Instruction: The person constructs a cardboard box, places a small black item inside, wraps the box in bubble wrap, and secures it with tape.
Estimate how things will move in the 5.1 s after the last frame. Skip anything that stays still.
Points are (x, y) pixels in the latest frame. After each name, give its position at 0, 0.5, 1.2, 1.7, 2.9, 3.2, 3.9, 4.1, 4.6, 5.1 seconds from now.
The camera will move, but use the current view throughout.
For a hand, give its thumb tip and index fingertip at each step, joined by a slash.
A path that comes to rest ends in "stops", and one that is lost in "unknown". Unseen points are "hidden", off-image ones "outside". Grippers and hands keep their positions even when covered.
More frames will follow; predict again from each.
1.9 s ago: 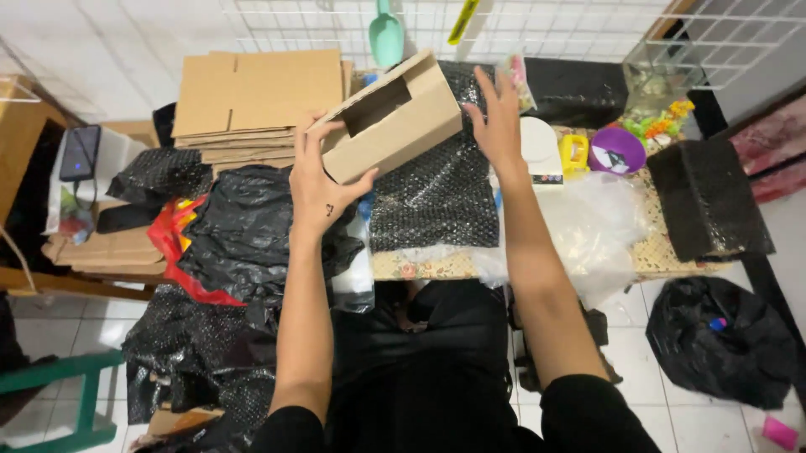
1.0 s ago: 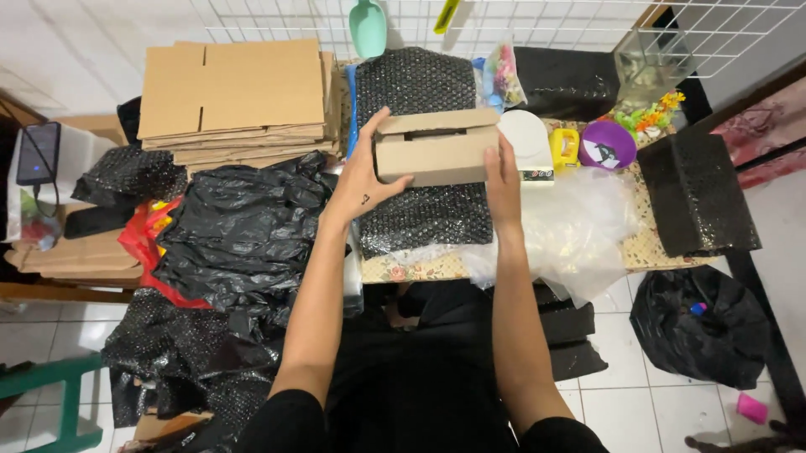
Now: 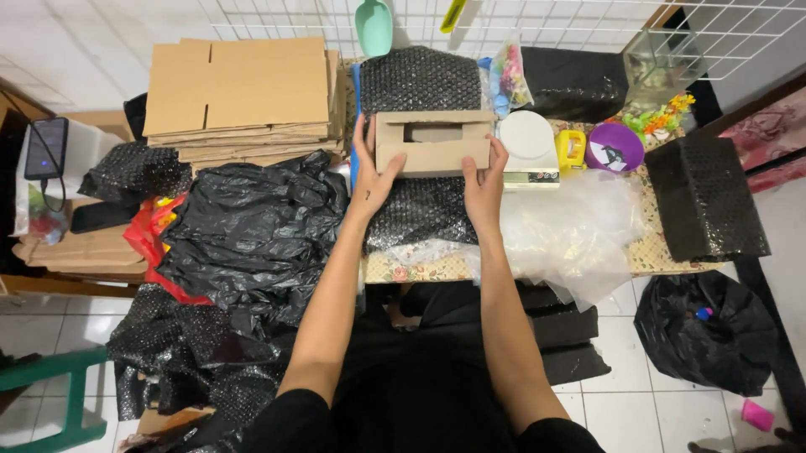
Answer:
left hand: (404, 152)/(363, 109) (425, 191)/(415, 196) (440, 216)/(449, 204) (440, 218)/(448, 206) (410, 146)/(392, 116) (442, 145)/(439, 126) (439, 138)/(434, 132) (438, 135)/(433, 132) (450, 164)/(435, 141) (441, 166)/(428, 144)
right hand: (466, 153)/(490, 134) (446, 177)/(506, 102) (446, 164)/(492, 91) (442, 171)/(488, 97) (465, 146)/(474, 138) (466, 146)/(477, 139) (457, 148)/(455, 141) (450, 154)/(454, 137) (445, 164)/(450, 138) (455, 237)/(449, 224)

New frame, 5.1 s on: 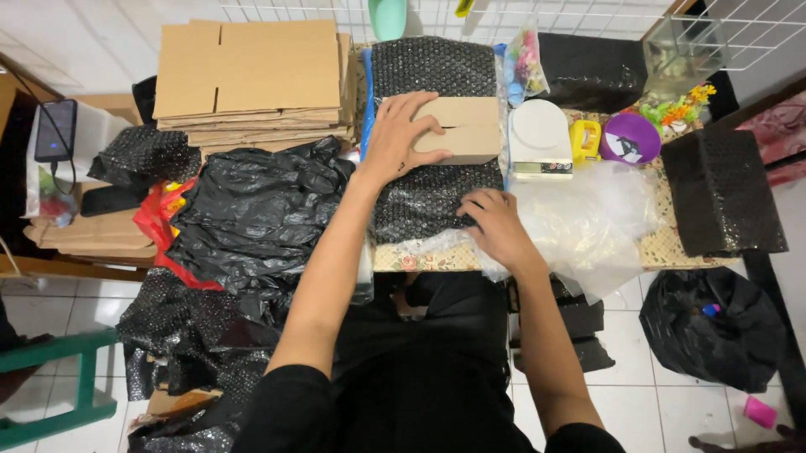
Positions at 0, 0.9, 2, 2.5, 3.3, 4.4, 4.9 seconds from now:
small brown cardboard box: (441, 130) (450, 108) (467, 106) (454, 102) (426, 103) hidden hidden
black bubble wrap sheet: (437, 176) (442, 124) (453, 118) (449, 116) (434, 95) (450, 126) (438, 126)
left hand: (453, 154)/(440, 132) (418, 117)/(442, 103) (457, 114)/(461, 102) (450, 103)/(447, 109) (443, 102)/(435, 106) (433, 120)/(443, 110) (397, 122)/(402, 119)
right hand: (464, 227)/(459, 214) (477, 108)/(486, 111) (480, 106)/(488, 115) (474, 108)/(486, 112) (436, 66)/(445, 48) (454, 136)/(461, 111) (459, 133)/(476, 115)

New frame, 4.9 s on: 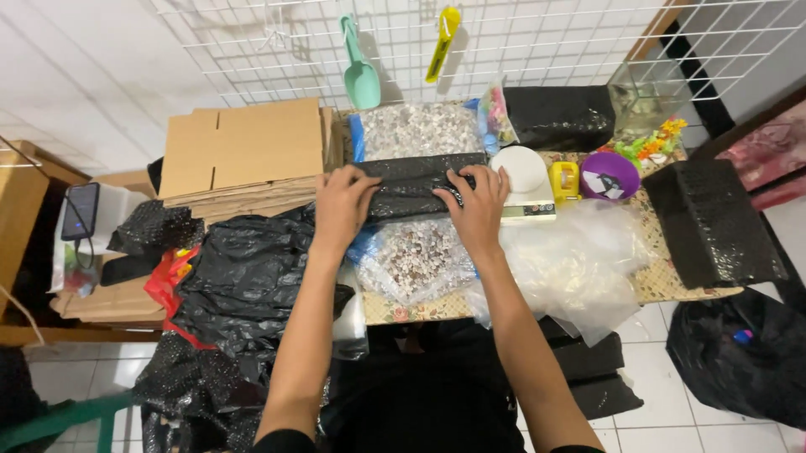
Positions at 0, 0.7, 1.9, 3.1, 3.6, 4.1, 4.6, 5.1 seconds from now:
left hand: (375, 187)/(379, 185) (429, 192)/(430, 185) (428, 193)/(425, 195) (418, 178)/(422, 186) (366, 166)/(372, 176) (417, 156)/(426, 145) (440, 152)/(446, 144) (465, 161)/(461, 154)
right hand: (435, 191)/(449, 174) (450, 182)/(448, 175) (447, 164)/(432, 154) (446, 163)/(432, 156) (446, 159)/(433, 154) (446, 156)/(435, 151) (449, 167)/(451, 157) (562, 202)/(570, 196)

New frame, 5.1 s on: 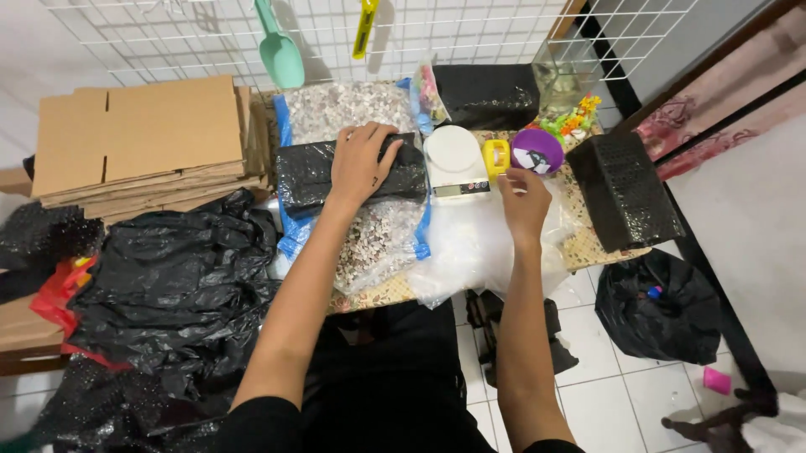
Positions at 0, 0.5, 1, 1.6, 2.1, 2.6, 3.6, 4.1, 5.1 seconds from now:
black bubble wrap sheet: (350, 172) (355, 170) (356, 166) (354, 180) (352, 174) (352, 183) (348, 191) stops
left hand: (400, 141)/(395, 133) (374, 185)/(371, 159) (333, 204)/(329, 167) (293, 158)/(288, 164) (304, 178)/(290, 218) (366, 196)/(371, 189) (507, 157)/(514, 150) stops
right hand: (498, 179)/(505, 172) (387, 211)/(378, 155) (387, 200)/(380, 156) (382, 188)/(418, 119) (376, 146)/(407, 151) (434, 148)/(439, 137) (507, 169)/(508, 171) (513, 174)/(520, 174) (511, 178)/(520, 174)

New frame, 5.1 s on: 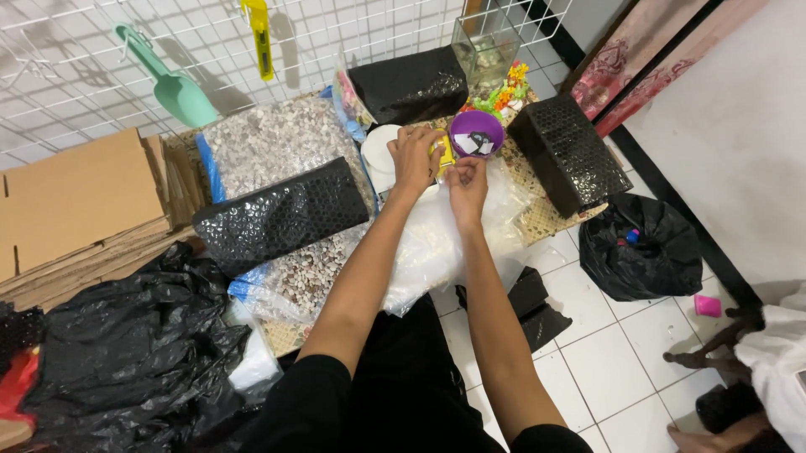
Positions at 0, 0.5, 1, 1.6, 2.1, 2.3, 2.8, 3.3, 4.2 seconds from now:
black bubble wrap sheet: (282, 215) (282, 215) (282, 215) (282, 215) (282, 215) (282, 215) (282, 215) (290, 224) (295, 200)
piece of clear tape: hidden hidden (450, 167) (379, 193) (267, 244) (256, 251) (248, 247) hidden hidden
left hand: (442, 149)/(447, 140) (441, 149)/(443, 139) (440, 147)/(442, 136) (368, 212)/(351, 180) (272, 245)/(233, 218) (260, 249)/(217, 226) (244, 256)/(190, 229) (257, 262)/(225, 238) (272, 257)/(236, 208)
right hand: (453, 167)/(460, 162) (451, 172)/(459, 163) (453, 175)/(461, 164) (414, 167)/(409, 160) (283, 228)/(271, 209) (271, 234)/(260, 215) (251, 250)/(249, 237) (286, 212)/(290, 207) (294, 247)/(285, 205)

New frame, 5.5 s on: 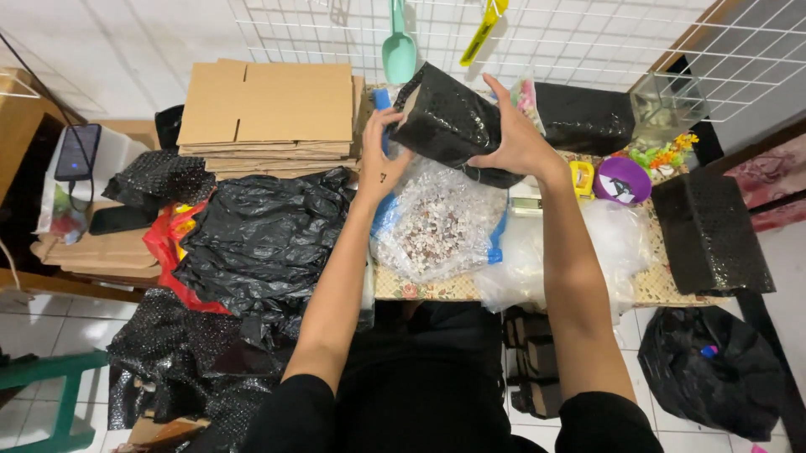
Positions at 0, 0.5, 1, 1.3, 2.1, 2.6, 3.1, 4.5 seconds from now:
black bubble wrap sheet: (458, 125) (464, 148) (435, 164) stops
left hand: (416, 144)/(403, 116) (435, 156)/(411, 92) (412, 162)/(373, 124) (400, 170)/(371, 130) (431, 156)/(439, 152) (434, 186)/(436, 173) (431, 172)/(430, 162) (428, 164)/(427, 170)
right hand: (466, 164)/(484, 76) (479, 178)/(475, 76) (457, 179)/(465, 123) (448, 181)/(468, 136) (446, 180)/(460, 151) (451, 178)/(464, 158) (441, 158)/(442, 162) (434, 166)/(436, 161)

